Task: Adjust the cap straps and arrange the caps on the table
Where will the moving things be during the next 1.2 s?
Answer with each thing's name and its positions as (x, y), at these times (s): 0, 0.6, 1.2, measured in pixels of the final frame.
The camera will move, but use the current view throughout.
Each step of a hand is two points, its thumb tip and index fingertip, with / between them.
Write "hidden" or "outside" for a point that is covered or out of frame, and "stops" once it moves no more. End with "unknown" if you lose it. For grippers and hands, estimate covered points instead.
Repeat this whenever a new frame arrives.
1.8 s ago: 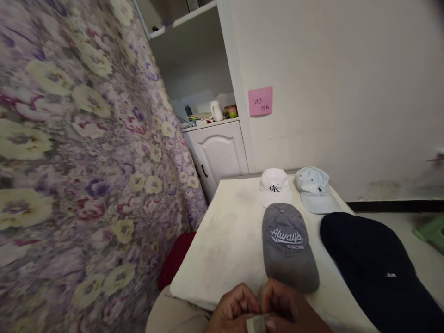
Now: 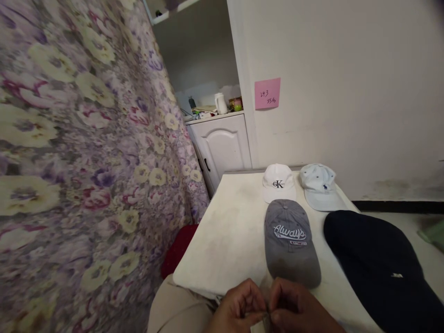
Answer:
left hand: (276, 315)/(260, 313) (278, 321)/(261, 313) (267, 309)/(267, 318)
right hand: (271, 324)/(275, 315) (271, 324)/(274, 316) outside/(276, 318)

